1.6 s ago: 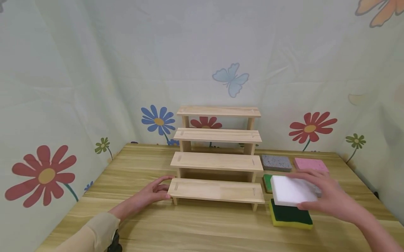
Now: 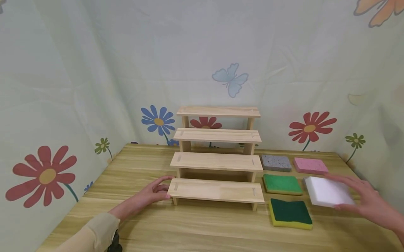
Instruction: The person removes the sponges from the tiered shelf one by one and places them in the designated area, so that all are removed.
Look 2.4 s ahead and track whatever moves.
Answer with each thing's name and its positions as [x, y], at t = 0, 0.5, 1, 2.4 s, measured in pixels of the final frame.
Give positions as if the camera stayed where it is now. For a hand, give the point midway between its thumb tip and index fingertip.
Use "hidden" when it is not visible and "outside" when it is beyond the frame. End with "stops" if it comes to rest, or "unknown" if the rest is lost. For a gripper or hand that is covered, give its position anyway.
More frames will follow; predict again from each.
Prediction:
white sponge: [329, 192] [334, 199] [335, 206] [340, 216]
right hand: [320, 189] [326, 197] [327, 204] [332, 212]

